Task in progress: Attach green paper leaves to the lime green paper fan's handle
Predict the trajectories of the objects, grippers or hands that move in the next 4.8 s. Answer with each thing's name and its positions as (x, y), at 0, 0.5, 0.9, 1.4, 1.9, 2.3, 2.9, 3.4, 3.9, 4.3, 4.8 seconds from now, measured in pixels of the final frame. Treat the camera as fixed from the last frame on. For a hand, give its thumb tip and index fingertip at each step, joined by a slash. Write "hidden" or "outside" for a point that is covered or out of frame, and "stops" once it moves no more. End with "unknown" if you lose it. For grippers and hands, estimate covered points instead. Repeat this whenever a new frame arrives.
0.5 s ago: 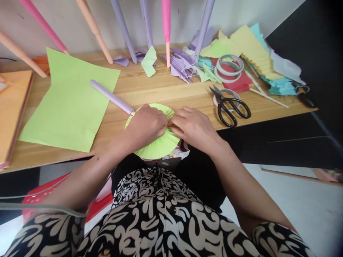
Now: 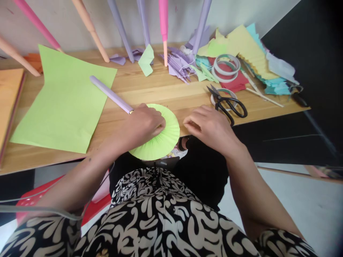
lime green pleated paper fan with purple handle: (152, 130) (152, 130) (151, 131) (147, 132) (148, 133) (146, 133) (145, 133) (142, 134) stops
left hand: (162, 123)/(156, 130) (162, 123)/(158, 128) (160, 123)/(156, 129) (158, 126)/(151, 132) (154, 125)/(151, 130) (158, 127)/(154, 132) (155, 126)/(151, 132) (149, 127)/(146, 132) (150, 127)/(148, 133) (152, 126)/(147, 134) (154, 126)/(149, 133)
right hand: (187, 122)/(187, 128) (172, 123)/(175, 128) (172, 125)/(173, 128) (183, 123)/(184, 129) (165, 127)/(169, 129) (166, 127)/(168, 130) (162, 128)/(164, 130) (178, 129)/(179, 133) (164, 127)/(169, 132) stops

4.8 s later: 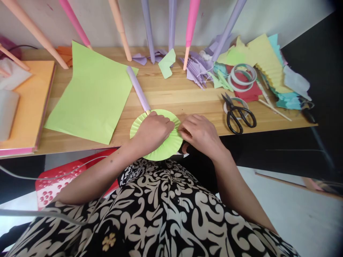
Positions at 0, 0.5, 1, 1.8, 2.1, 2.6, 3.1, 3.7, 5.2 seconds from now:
left hand: (170, 127)/(164, 132) (167, 128)/(164, 131) (164, 125)/(160, 132) (163, 126)/(159, 132) (162, 125)/(158, 132) (149, 127)/(149, 130) (161, 128)/(159, 132) (162, 125)/(160, 131) (147, 124)/(149, 125)
right hand: (181, 129)/(182, 133) (180, 128)/(180, 132) (179, 127)/(179, 130) (174, 128)/(177, 130) (190, 124)/(191, 128) (172, 127)/(174, 131) (172, 127)/(173, 130) (170, 126)/(172, 130) (176, 130)/(179, 135)

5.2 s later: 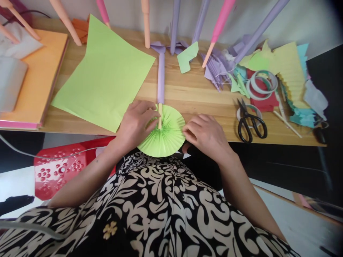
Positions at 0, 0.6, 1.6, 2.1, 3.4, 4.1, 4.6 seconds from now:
left hand: (157, 118)/(159, 119) (175, 125)/(169, 129) (170, 124)/(165, 129) (174, 125)/(167, 129) (169, 124)/(164, 130) (170, 123)/(166, 128) (168, 124)/(163, 129)
right hand: (185, 129)/(187, 134) (185, 129)/(186, 133) (181, 128)/(183, 132) (182, 127)/(182, 131) (182, 126)/(183, 131) (176, 127)/(177, 130) (186, 125)/(187, 127)

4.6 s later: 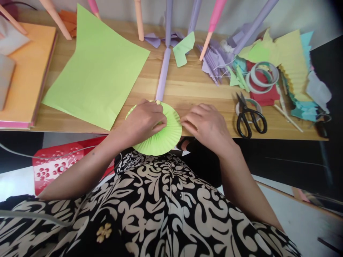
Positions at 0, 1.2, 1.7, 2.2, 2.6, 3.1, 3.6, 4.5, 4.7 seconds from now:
left hand: (164, 121)/(160, 126) (165, 119)/(160, 126) (164, 121)/(160, 127) (165, 121)/(161, 127) (162, 119)/(158, 127) (155, 119)/(152, 126) (163, 122)/(157, 128) (161, 122)/(156, 128) (158, 121)/(155, 127)
right hand: (183, 121)/(185, 124) (171, 123)/(173, 128) (172, 122)/(174, 127) (171, 122)/(173, 127) (182, 123)/(182, 127) (171, 123)/(173, 128) (171, 123)/(174, 127) (178, 123)/(180, 127) (169, 123)/(172, 128)

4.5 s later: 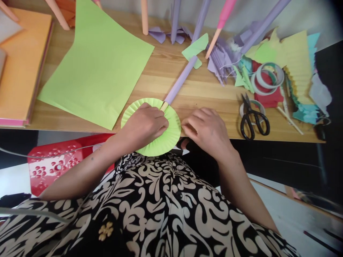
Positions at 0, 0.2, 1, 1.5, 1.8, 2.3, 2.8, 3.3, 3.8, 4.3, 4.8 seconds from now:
right hand: (183, 124)/(185, 127) (174, 123)/(176, 128) (170, 123)/(172, 127) (188, 121)/(188, 124) (175, 122)/(176, 128) (174, 122)/(175, 126) (172, 122)/(174, 127) (181, 122)/(184, 125) (172, 124)/(172, 128) (171, 124)/(173, 127) (185, 123)/(185, 126)

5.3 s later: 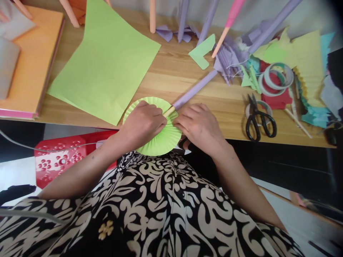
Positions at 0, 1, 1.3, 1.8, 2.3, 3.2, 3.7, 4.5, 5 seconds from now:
right hand: (177, 122)/(177, 127) (172, 122)/(173, 126) (184, 122)/(184, 126) (178, 121)/(179, 124) (178, 120)/(179, 123) (181, 118)/(180, 123) (181, 118)/(180, 123) (172, 119)/(173, 125) (182, 117)/(182, 121)

